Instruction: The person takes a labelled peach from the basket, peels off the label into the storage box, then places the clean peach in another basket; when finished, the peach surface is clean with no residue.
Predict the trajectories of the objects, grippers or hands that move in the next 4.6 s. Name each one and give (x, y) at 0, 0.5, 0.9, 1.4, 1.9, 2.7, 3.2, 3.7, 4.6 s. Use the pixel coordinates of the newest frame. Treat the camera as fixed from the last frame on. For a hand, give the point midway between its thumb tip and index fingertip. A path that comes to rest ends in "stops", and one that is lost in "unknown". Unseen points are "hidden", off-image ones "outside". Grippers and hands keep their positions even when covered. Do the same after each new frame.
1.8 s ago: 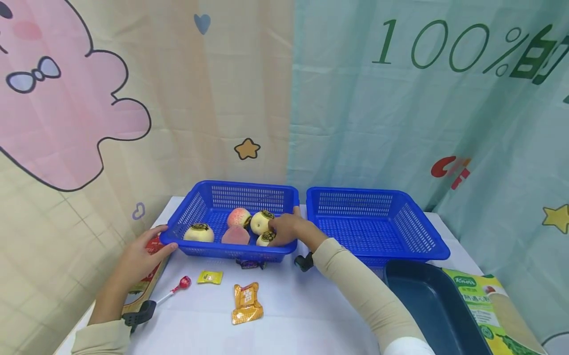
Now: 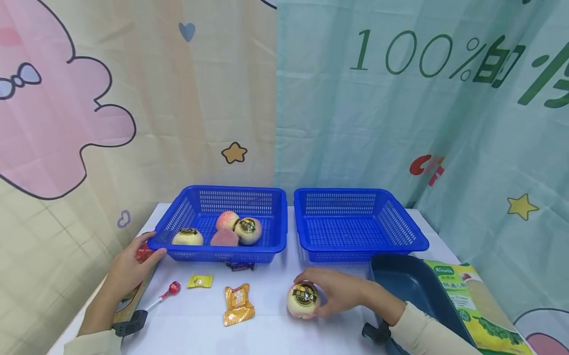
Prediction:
pale yellow-pink peach: (303, 301) (303, 302) (303, 303) (303, 301) (303, 302) (304, 300) (303, 300) (303, 300) (333, 218)
black and gold oval label: (305, 295) (304, 298) (304, 298) (304, 296) (306, 299) (388, 283) stops
left hand: (155, 243) (187, 245) (280, 303) (301, 303) (301, 304) (302, 302) (302, 301) (301, 299) (331, 221)
right hand: (300, 303) (299, 303) (301, 291) (304, 295) (309, 294) (389, 278) (384, 280) (386, 264) (415, 234)

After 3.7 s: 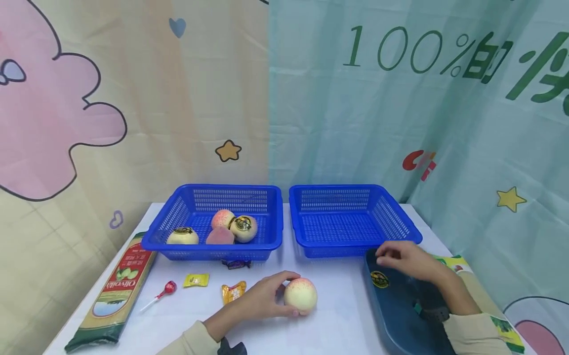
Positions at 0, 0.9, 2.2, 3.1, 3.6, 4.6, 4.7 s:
pale yellow-pink peach: (300, 296) (329, 214) (315, 235) stops
pale yellow-pink peach: (244, 228) (244, 228) (244, 228) (244, 228) (244, 228) (250, 213) (255, 208)
black and gold oval label: (244, 223) (244, 223) (244, 223) (244, 223) (244, 223) (250, 206) (256, 202)
left hand: (299, 295) (327, 217) (320, 225) (174, 216) (153, 237) stops
right hand: (381, 258) (409, 229) (409, 230) (345, 191) (241, 208) (246, 215) (251, 211)

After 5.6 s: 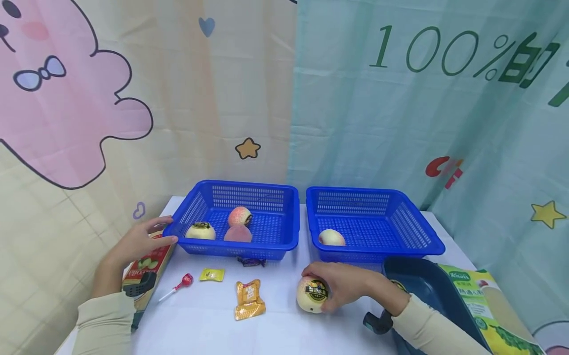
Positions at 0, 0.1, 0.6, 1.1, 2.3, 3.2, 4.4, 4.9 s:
pale yellow-pink peach: (313, 295) (313, 295) (313, 293) (313, 294) (312, 291) (312, 292) (346, 210) (342, 209)
black and gold oval label: (317, 290) (318, 289) (316, 286) (316, 288) (422, 292) stops
left hand: (171, 231) (171, 231) (251, 250) (310, 294) (311, 293) (311, 293) (342, 206) (340, 206)
right hand: (309, 297) (309, 297) (312, 282) (318, 284) (426, 284) (422, 283) (429, 238) (430, 239)

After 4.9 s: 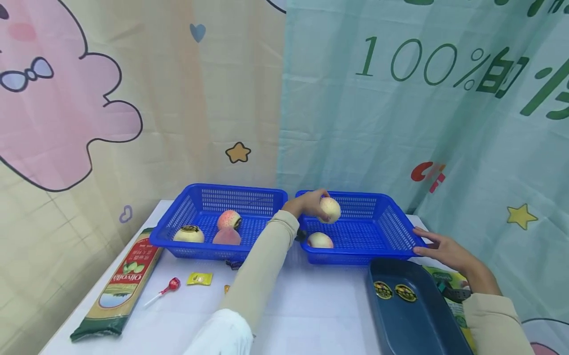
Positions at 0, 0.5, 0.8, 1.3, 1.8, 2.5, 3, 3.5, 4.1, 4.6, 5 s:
pale yellow-pink peach: (328, 210) (323, 217) (326, 223) (362, 225) stops
pink-sided peach: (227, 239) (227, 239) (227, 239) (227, 239) (227, 239) (227, 239) (225, 237) (227, 237) (251, 210) (298, 288) (317, 315)
left hand: (329, 209) (326, 218) (323, 222) (303, 197) (178, 219) (161, 235) stops
right hand: (415, 241) (416, 241) (416, 241) (417, 241) (393, 218) (239, 216) (225, 238) (224, 237) (250, 208) (297, 283) (313, 307)

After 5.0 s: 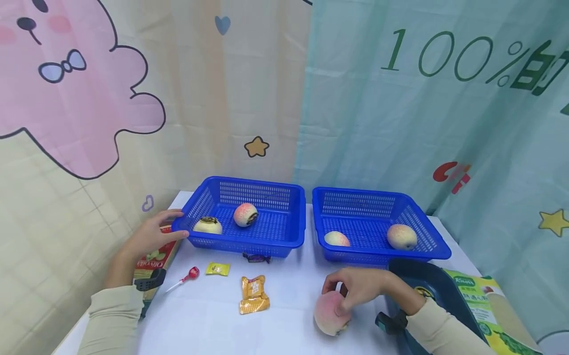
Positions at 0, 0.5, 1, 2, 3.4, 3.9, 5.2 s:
pink-sided peach: (333, 314) (326, 296) (321, 291) (322, 288) (321, 288) (336, 217) (335, 220)
black and gold oval label: (343, 327) (333, 299) (324, 286) (339, 276) (406, 314) stops
left hand: (182, 224) (224, 225) (315, 289) (323, 289) (323, 289) (338, 219) (332, 219)
right hand: (328, 305) (323, 280) (322, 281) (344, 270) (402, 293) (431, 235) (435, 241)

